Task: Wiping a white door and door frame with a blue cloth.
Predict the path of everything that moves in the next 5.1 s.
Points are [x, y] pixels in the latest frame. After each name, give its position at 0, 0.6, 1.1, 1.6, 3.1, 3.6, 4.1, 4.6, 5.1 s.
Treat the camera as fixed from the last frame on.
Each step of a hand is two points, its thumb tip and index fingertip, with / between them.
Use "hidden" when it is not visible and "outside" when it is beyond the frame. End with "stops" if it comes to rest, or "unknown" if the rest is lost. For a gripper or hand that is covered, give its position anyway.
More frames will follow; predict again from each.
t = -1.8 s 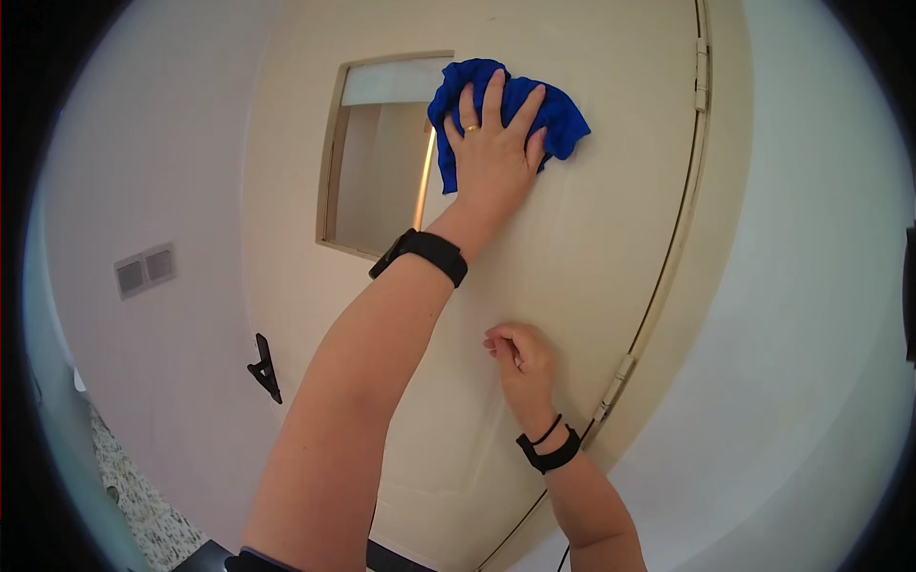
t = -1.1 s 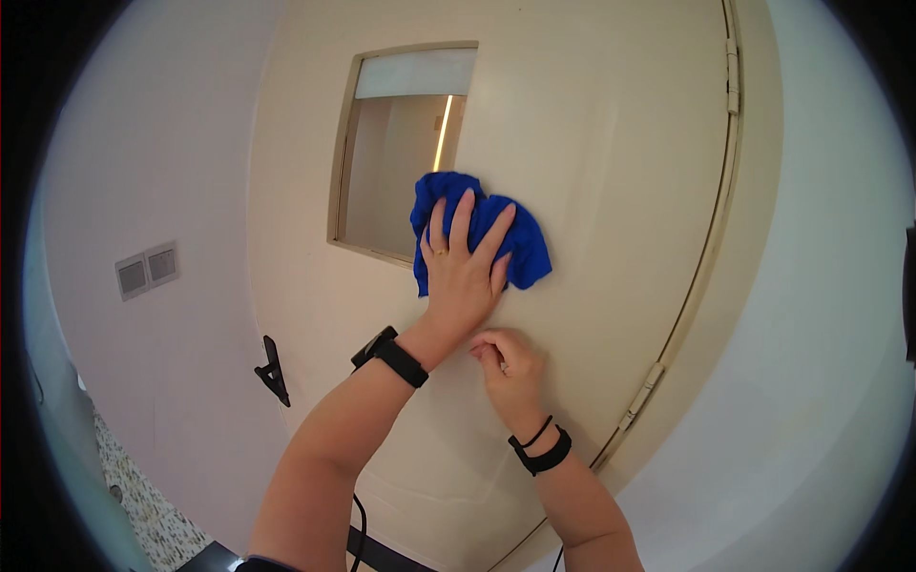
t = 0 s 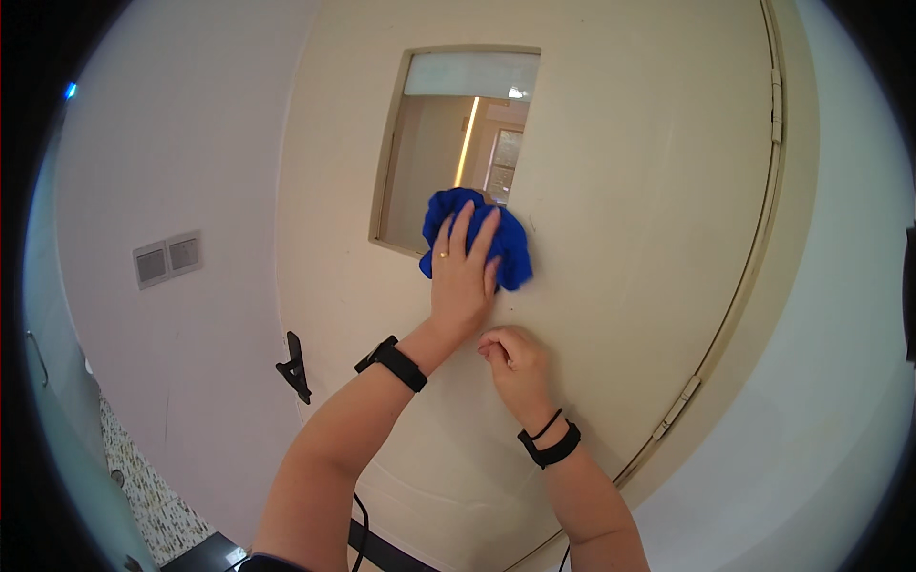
blue cloth: [475, 235] [476, 123] [455, 229] [448, 114] [403, 218] [435, 262] [399, 252] [444, 272] [365, 218]
left hand: [495, 259]/[502, 215] [500, 152]/[516, 113] [476, 260]/[495, 222] [477, 128]/[481, 92] [416, 239]/[425, 205] [445, 270]/[457, 253] [403, 268]/[415, 245] [450, 293]/[465, 264] [378, 234]/[395, 203]
right hand: [498, 345]/[491, 341] [495, 349]/[488, 346] [477, 337]/[468, 334] [475, 338]/[465, 332] [476, 342]/[466, 337] [467, 354]/[459, 352] [466, 368]/[456, 366] [444, 381]/[435, 381] [418, 346]/[410, 345]

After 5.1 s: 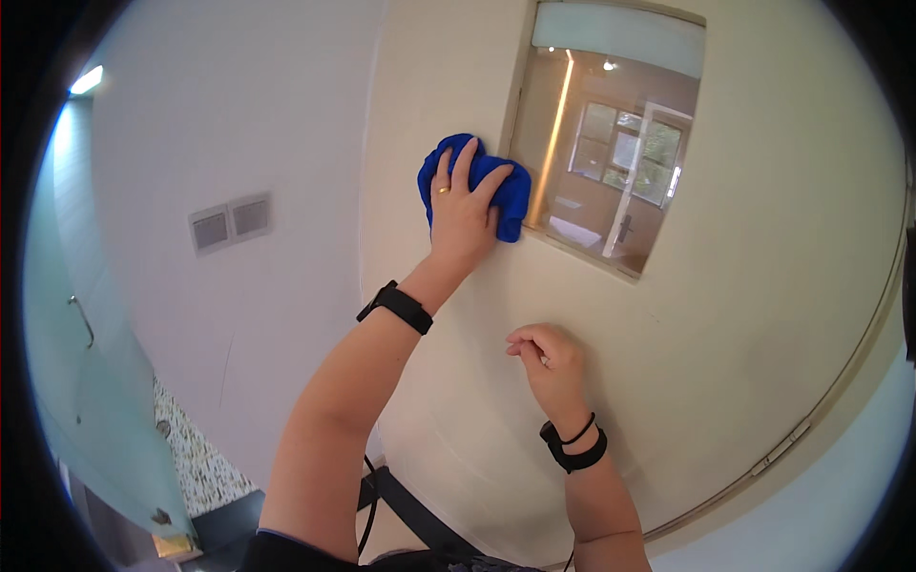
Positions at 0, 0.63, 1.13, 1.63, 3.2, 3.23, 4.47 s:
blue cloth: [475, 183] [520, 87] [489, 206] [498, 123] [463, 162] [460, 173] [429, 217]
left hand: [489, 204]/[514, 168] [548, 109]/[558, 61] [504, 230]/[522, 182] [523, 141]/[528, 95] [491, 168]/[487, 124] [488, 184]/[484, 139] [446, 222]/[445, 193]
right hand: [530, 341]/[522, 339] [498, 288]/[489, 284] [497, 300]/[489, 295] [512, 295]/[506, 289] [510, 313]/[502, 306] [509, 313]/[500, 306] [488, 314]/[482, 310]

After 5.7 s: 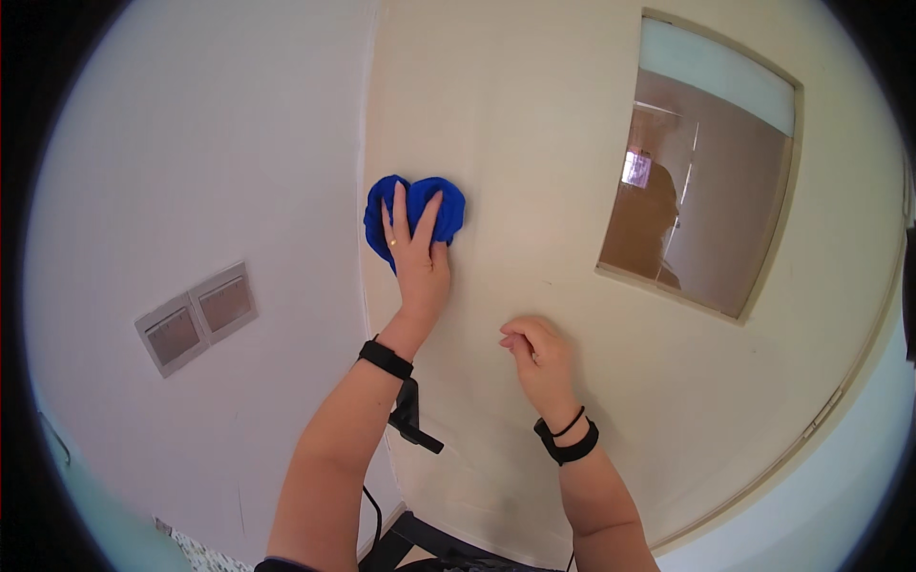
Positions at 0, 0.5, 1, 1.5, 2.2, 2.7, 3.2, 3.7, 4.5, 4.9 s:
blue cloth: [414, 214] [406, 91] [395, 198] [389, 189] [377, 217] [375, 284] [398, 199] [389, 303] [452, 193] [427, 268]
left hand: [438, 239]/[444, 193] [449, 106]/[437, 64] [423, 211]/[410, 172] [415, 200]/[393, 159] [394, 228]/[368, 200] [393, 298]/[367, 270] [437, 222]/[402, 179] [420, 315]/[391, 284] [453, 238]/[435, 187] [430, 306]/[419, 269]
right hand: [520, 337]/[514, 332] [526, 341]/[518, 337] [516, 342]/[507, 337] [516, 347]/[503, 342] [499, 345]/[488, 339] [489, 344]/[481, 337] [428, 253]/[427, 222] [418, 332]/[415, 316] [478, 220]/[485, 194] [451, 298]/[454, 274]

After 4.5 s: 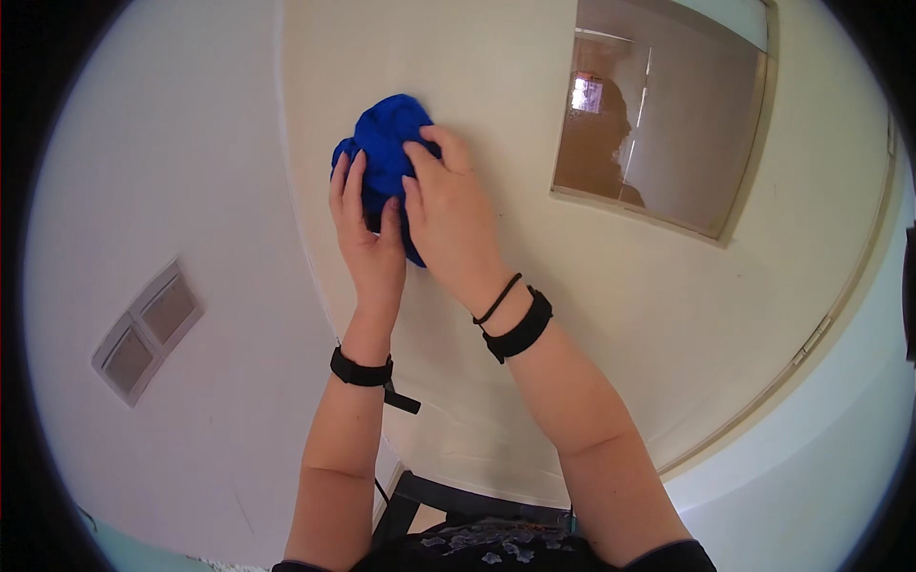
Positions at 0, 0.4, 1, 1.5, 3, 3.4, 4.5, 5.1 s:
blue cloth: [386, 157] [378, 240] [384, 285] [420, 168] [445, 231] [444, 308] [481, 237] [521, 273]
left hand: [397, 204]/[367, 155] [390, 279]/[369, 244] [395, 321]/[372, 277] [433, 204]/[451, 151] [480, 270]/[461, 228] [480, 338]/[455, 309] [515, 283]/[513, 245] [544, 313]/[552, 282]
right hand: [419, 181]/[422, 151] [408, 267]/[407, 241] [417, 319]/[413, 298] [464, 225]/[457, 175] [485, 274]/[484, 233] [477, 342]/[476, 314] [520, 289]/[523, 257] [557, 314]/[561, 288]

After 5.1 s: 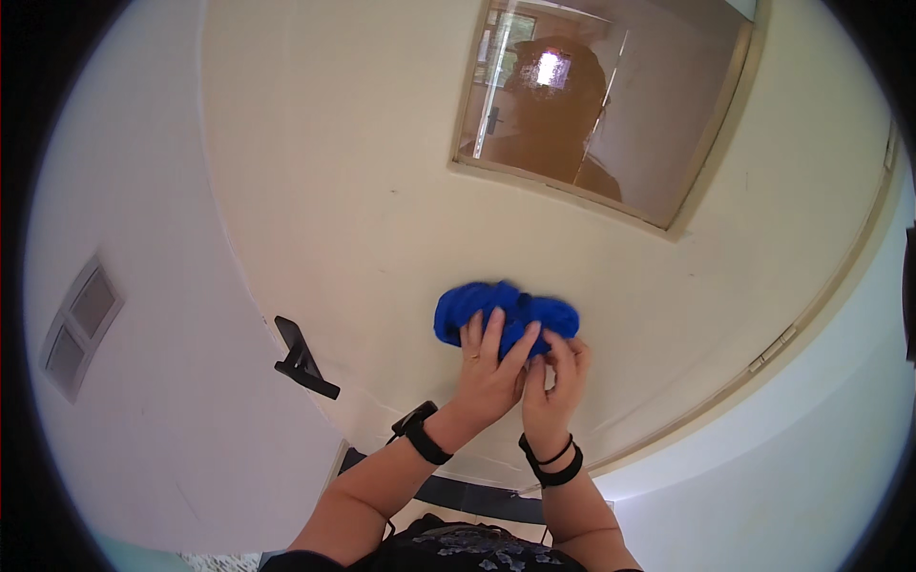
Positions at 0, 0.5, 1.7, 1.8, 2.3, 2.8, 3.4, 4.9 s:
blue cloth: [505, 316] [602, 234] [656, 250] [657, 252] [612, 341] [651, 317] [671, 321] [667, 360]
left hand: [529, 353]/[542, 327] [634, 295]/[657, 252] [634, 302]/[675, 269] [638, 302]/[677, 271] [591, 378]/[621, 365] [632, 353]/[669, 333] [664, 363]/[688, 339] [656, 396]/[682, 381]
right hand: [546, 357]/[551, 332] [636, 302]/[653, 266] [682, 308]/[702, 276] [685, 304]/[704, 271] [627, 378]/[646, 356] [672, 352]/[688, 332] [677, 355]/[703, 332] [682, 386]/[698, 367]

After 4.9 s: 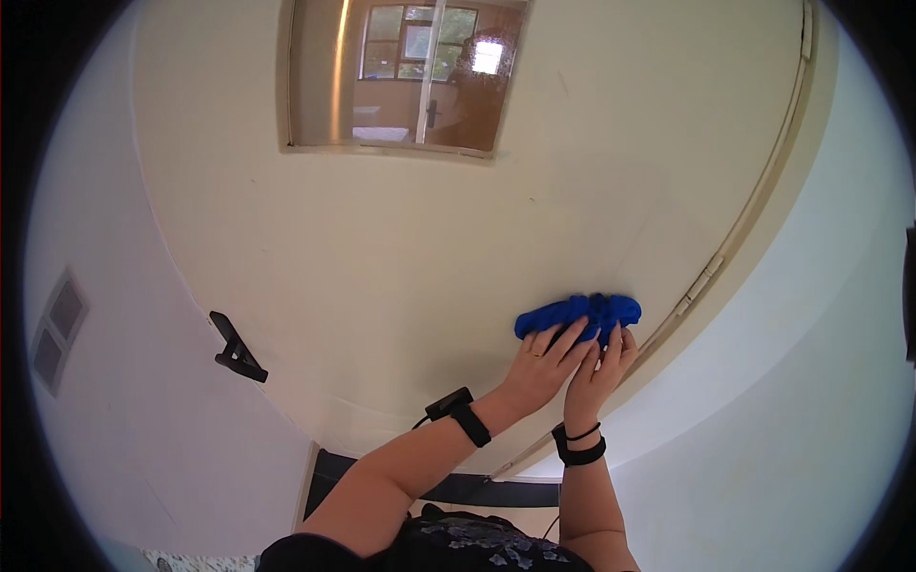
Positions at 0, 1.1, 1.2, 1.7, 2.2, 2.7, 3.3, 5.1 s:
blue cloth: [578, 316] [635, 281] [656, 252] [620, 320] [675, 303] [699, 292] [614, 389] [594, 337]
left hand: [574, 356]/[597, 336] [629, 325]/[655, 300] [652, 301]/[678, 272] [614, 360]/[636, 337] [668, 335]/[698, 311] [687, 327]/[722, 308] [605, 414]/[630, 399] [578, 363]/[610, 346]
right hand: [602, 342]/[619, 319] [657, 310]/[676, 287] [678, 284]/[697, 260] [639, 345]/[654, 327] [679, 340]/[708, 321] [698, 331]/[739, 296] [612, 409]/[642, 393] [604, 366]/[631, 341]

